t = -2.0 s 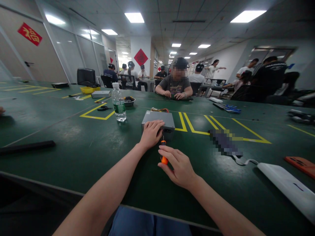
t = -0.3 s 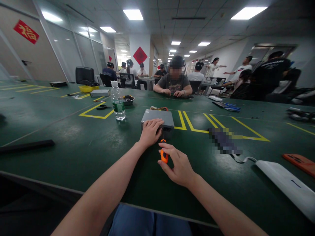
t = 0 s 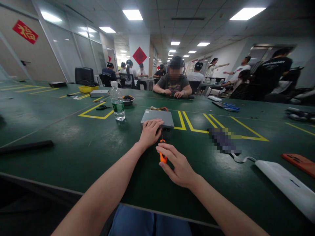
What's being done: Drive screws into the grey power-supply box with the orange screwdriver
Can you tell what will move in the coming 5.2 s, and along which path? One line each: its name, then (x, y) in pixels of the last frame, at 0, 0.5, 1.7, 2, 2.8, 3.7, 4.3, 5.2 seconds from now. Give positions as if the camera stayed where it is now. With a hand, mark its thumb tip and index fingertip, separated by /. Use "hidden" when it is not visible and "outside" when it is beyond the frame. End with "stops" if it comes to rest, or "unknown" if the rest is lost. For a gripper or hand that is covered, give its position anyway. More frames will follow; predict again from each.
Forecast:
orange and black screwdriver: (163, 150) (161, 151) (167, 148) (168, 148) (169, 145) (168, 154) (169, 152) (167, 146)
right hand: (164, 165)/(160, 153) (161, 168)/(160, 156) (161, 157)/(169, 159) (170, 155)/(167, 157) (173, 146)/(174, 149) (169, 150)/(165, 151) (170, 148)/(166, 151) (165, 148)/(171, 149)

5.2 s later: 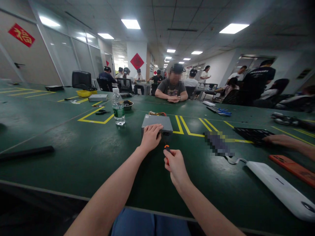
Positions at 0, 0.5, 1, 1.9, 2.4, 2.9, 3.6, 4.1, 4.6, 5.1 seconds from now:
orange and black screwdriver: (167, 149) (164, 153) (161, 152) (169, 149) (168, 155) (166, 155) (179, 158) stops
left hand: (162, 136)/(166, 129) (164, 138)/(164, 138) (164, 138)/(166, 136) (162, 135)/(166, 130) stops
right hand: (165, 152)/(171, 153) (167, 149)/(163, 150) (166, 169)/(157, 166) (171, 159)/(172, 160) (168, 150)/(167, 155) (167, 148)/(165, 150) (177, 153)/(175, 155) stops

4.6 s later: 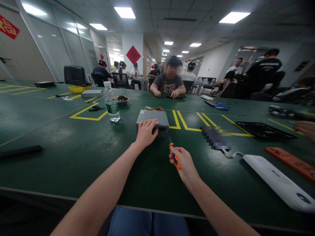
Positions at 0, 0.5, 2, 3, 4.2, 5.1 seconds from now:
orange and black screwdriver: (174, 152) (173, 152) (169, 144) (170, 147) (170, 150) (168, 151)
left hand: (159, 131)/(161, 126) (159, 130)/(161, 126) (167, 134)/(169, 132) (158, 130)/(163, 124) stops
right hand: (172, 149)/(174, 151) (171, 149)/(173, 151) (171, 164)/(164, 161) (169, 164)/(165, 159) (170, 167)/(168, 156) (168, 168)/(168, 160)

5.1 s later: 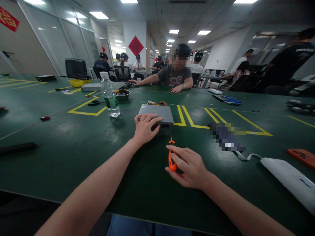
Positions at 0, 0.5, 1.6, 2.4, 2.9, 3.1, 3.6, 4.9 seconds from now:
orange and black screwdriver: (172, 152) (170, 153) (170, 153) (172, 151) (180, 149) (180, 147) (180, 148) (175, 149)
left hand: (161, 127)/(164, 121) (161, 127)/(163, 120) (161, 127)/(163, 121) (163, 127)/(165, 121) (161, 127)/(162, 121) (160, 127)/(163, 121) (161, 127)/(163, 120) (137, 98)/(141, 91)
right hand: (171, 172)/(171, 163) (170, 173)/(167, 157) (168, 174)/(166, 157) (167, 172)/(167, 159) (181, 156)/(180, 152) (182, 154)/(181, 151) (181, 153)/(184, 151) (175, 159)/(175, 151)

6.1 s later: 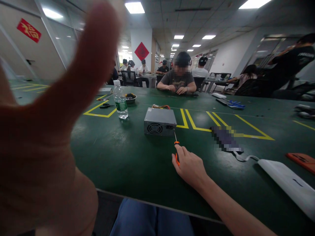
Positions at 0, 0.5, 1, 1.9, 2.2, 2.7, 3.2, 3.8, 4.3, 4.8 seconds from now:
right hand: (177, 156)/(177, 149) (177, 156)/(176, 149) (179, 155)/(179, 149) (183, 153)/(181, 148) (182, 153)/(182, 148) (183, 154)/(181, 147) (186, 153)/(183, 147) (178, 139)/(178, 146) stops

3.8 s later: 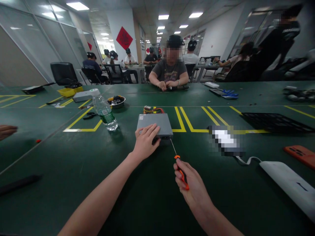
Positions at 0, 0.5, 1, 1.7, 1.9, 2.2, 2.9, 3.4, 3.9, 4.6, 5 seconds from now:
orange and black screwdriver: (180, 167) (179, 167) (176, 168) (172, 169) (171, 166) (170, 166) (166, 168) stops
right hand: (177, 160)/(179, 167) (178, 160)/(176, 164) (176, 159)/(173, 164) (168, 162)/(171, 169) (167, 160)/(170, 167) (166, 160)/(168, 167) (167, 160)/(162, 166) (168, 159)/(162, 164) (164, 158)/(162, 166) stops

